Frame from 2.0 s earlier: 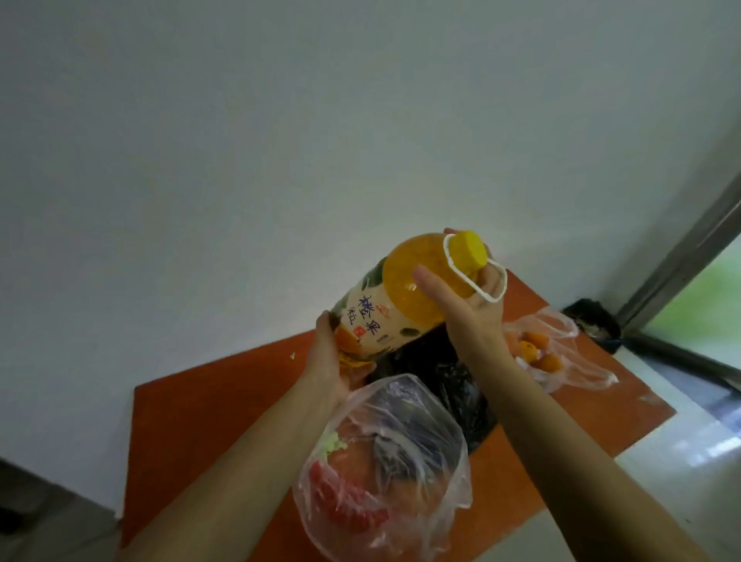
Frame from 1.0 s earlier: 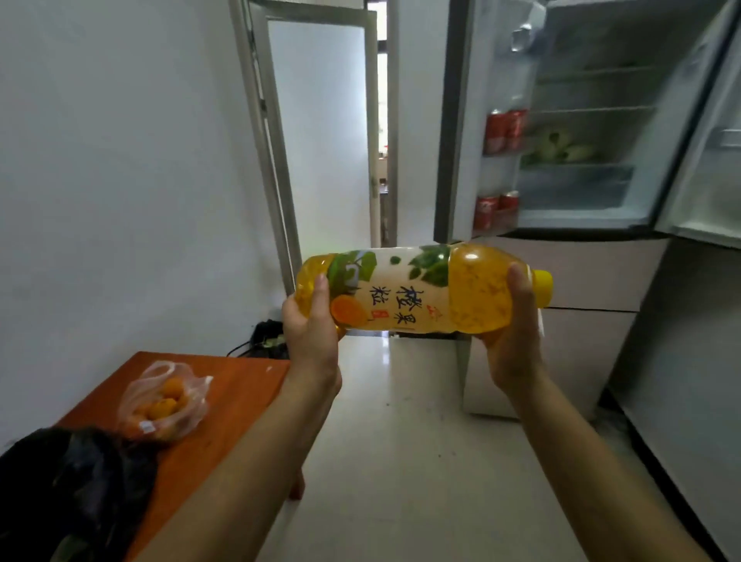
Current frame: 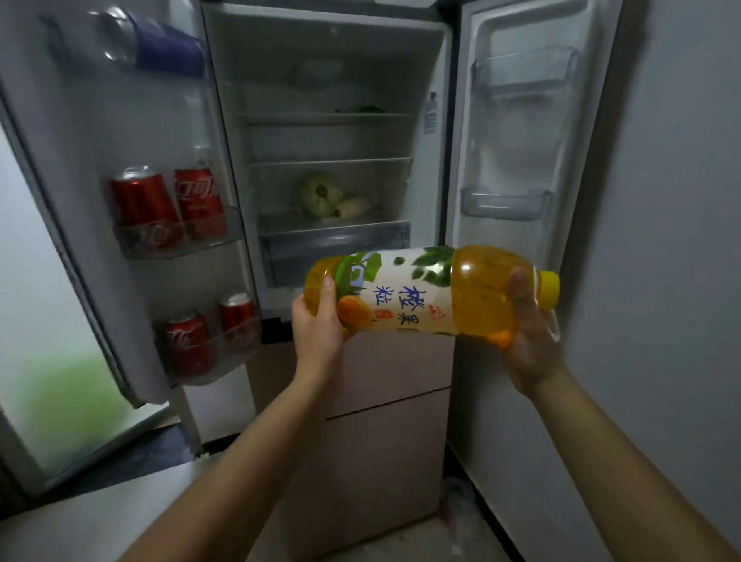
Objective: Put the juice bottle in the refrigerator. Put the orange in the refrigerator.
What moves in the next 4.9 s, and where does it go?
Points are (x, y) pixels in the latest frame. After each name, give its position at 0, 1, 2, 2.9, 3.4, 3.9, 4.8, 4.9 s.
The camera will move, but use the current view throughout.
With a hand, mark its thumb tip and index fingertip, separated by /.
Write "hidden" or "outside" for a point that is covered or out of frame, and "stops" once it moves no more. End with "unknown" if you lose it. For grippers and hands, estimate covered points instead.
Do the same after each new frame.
orange juice bottle: (428, 291) (390, 141) (373, 137) (369, 138) (370, 137) (377, 144) hidden hidden
left hand: (332, 275)/(331, 284) (346, 118)/(333, 135) (337, 158)/(334, 165) (337, 156)/(334, 163) (338, 147)/(333, 157) (334, 225)/(321, 215) (128, 411)/(87, 390) outside
right hand: (513, 273)/(487, 259) (412, 131)/(422, 124) (364, 142)/(386, 126) (369, 141)/(378, 126) (377, 149)/(379, 143) (372, 226)/(380, 207) (212, 354)/(226, 302) (136, 424)/(143, 360)

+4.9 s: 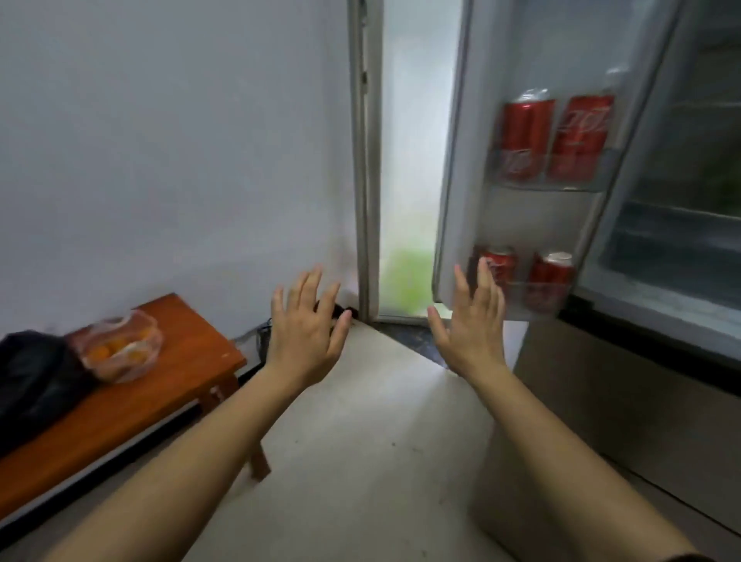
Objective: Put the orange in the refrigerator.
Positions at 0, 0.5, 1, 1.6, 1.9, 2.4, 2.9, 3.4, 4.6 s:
orange: hidden hidden hidden (112, 363) (112, 363) (112, 363) (115, 360) (102, 332) (278, 310)
orange: hidden hidden hidden (135, 355) (135, 355) (135, 355) (150, 360) (138, 335) (350, 374)
small clear plastic fruit bag: (119, 346) (119, 346) (119, 346) (111, 341) (118, 346) (121, 338) (131, 354) (116, 331) hidden
left hand: (344, 314)/(331, 290) (53, 373)/(38, 354) outside (10, 356)/outside (60, 383)/(67, 376) (77, 325)/(73, 331) (119, 356)/(119, 360) (107, 334)/(107, 331) (285, 331)/(287, 290)
right hand: (431, 310)/(459, 267) (174, 335)/(188, 294) (85, 295)/(94, 277) (102, 323)/(104, 328) (116, 335)/(115, 342) (133, 333)/(128, 328) (147, 367)/(155, 347) (128, 342)/(136, 327) (329, 362)/(371, 354)

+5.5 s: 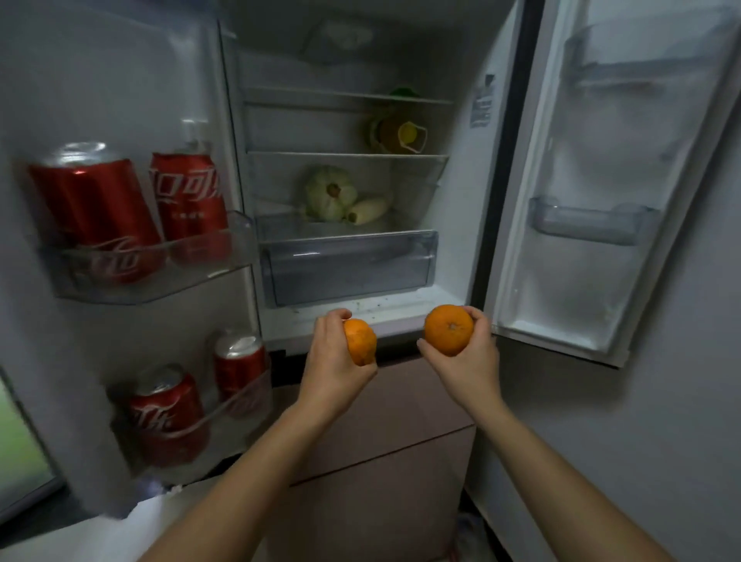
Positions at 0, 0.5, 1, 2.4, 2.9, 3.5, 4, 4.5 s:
orange: (358, 342) (351, 273) (335, 265) (334, 219) (337, 278) (344, 289) stops
orange: (448, 329) (402, 262) (382, 250) (392, 220) (379, 271) (376, 288) stops
clear refrigerator drawer: (351, 268) (351, 268) (361, 261) (367, 289) stops
left hand: (374, 363)/(350, 311) (360, 288)/(347, 259) (349, 275)/(333, 252) (356, 227)/(331, 217) (347, 281)/(337, 279) (335, 237)/(334, 242) (322, 254)/(300, 241) (218, 500)/(166, 456)
right hand: (418, 343)/(459, 308) (388, 273)/(405, 247) (374, 258)/(382, 234) (380, 233)/(391, 221) (377, 280)/(390, 275) (364, 243)/(367, 250) (356, 218)/(359, 204) (278, 365)/(295, 305)

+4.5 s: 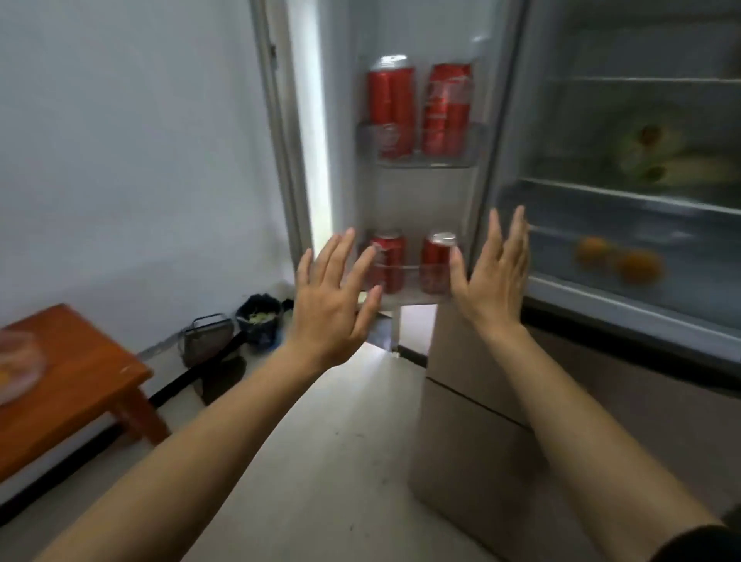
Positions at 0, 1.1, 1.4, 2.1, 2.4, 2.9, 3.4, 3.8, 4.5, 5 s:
orange: hidden outside outside outside outside outside outside (61, 198) (325, 267) (581, 238)
orange: hidden outside outside outside outside outside (31, 240) (134, 220) (458, 339) (710, 307)
small clear plastic fruit bag: (16, 365) (16, 365) (16, 365) outside outside outside stops
left hand: (376, 287)/(368, 252) outside outside outside outside outside (2, 259)/outside (87, 224)/(86, 182) (334, 303)/(350, 241) (590, 266)/(602, 212)
right hand: (457, 249)/(495, 212) outside outside outside/(2, 368) outside/(5, 364) outside (50, 256)/(67, 232) (135, 234)/(153, 210) (410, 339)/(475, 319) (654, 305)/outside

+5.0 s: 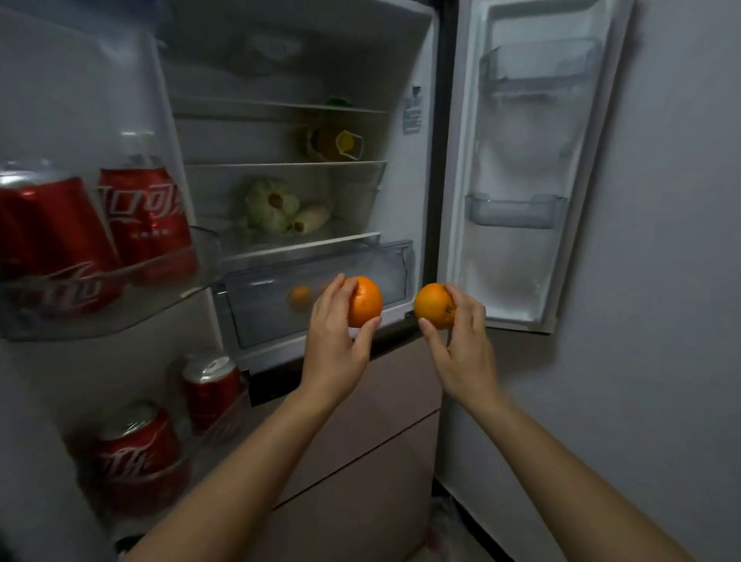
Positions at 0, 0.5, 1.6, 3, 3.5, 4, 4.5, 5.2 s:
orange: (361, 301) (326, 221) (278, 305) (288, 315) stops
orange: (435, 305) (374, 223) (316, 283) stops
left hand: (377, 318)/(355, 275) (338, 229)/(317, 210) (285, 285)/(282, 292) outside unknown
right hand: (421, 321)/(446, 284) (368, 230)/(381, 208) (331, 279)/(323, 280) (217, 534)/(221, 413) unknown

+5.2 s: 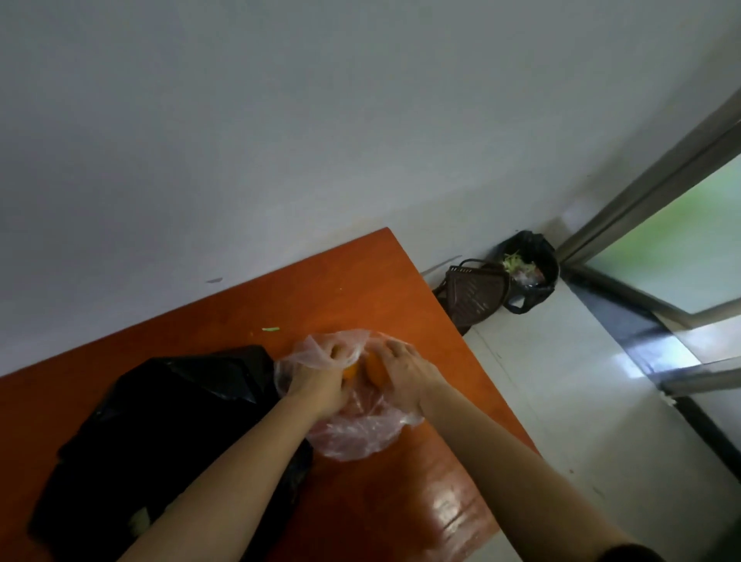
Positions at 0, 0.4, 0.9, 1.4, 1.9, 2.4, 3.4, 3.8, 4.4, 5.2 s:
orange: (345, 367) (346, 365) (346, 346) (433, 410) hidden hidden hidden hidden hidden hidden
orange: (376, 369) (377, 365) (394, 320) (588, 432) hidden hidden hidden hidden hidden hidden
small clear plastic fruit bag: (350, 396) (354, 395) (371, 354) (371, 354) (371, 354) hidden hidden hidden hidden hidden
left hand: (349, 382)/(348, 341) (351, 378)/(346, 343) (374, 369)/(357, 316) (476, 452)/(447, 364) unknown
right hand: (388, 386)/(373, 343) (384, 384)/(372, 334) (395, 346)/(392, 288) (560, 454)/(628, 392) unknown

